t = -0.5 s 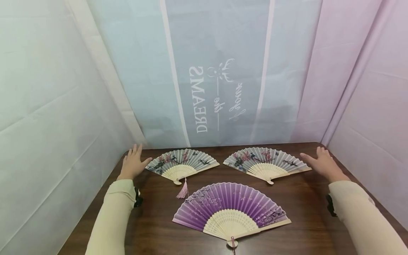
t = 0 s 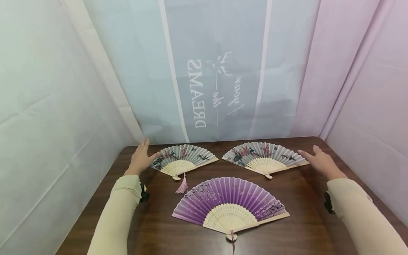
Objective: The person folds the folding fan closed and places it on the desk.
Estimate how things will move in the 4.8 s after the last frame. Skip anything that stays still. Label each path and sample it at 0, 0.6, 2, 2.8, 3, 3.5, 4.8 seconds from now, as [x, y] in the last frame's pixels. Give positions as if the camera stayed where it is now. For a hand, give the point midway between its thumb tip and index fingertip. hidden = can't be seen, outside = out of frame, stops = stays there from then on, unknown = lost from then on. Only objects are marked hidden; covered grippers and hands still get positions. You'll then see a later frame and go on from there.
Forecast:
left hand: [154, 147] [176, 146] [215, 153] [223, 156] [225, 157] stops
right hand: [315, 149] [314, 152] [312, 159] [299, 164] [295, 166] [289, 169] [281, 170]

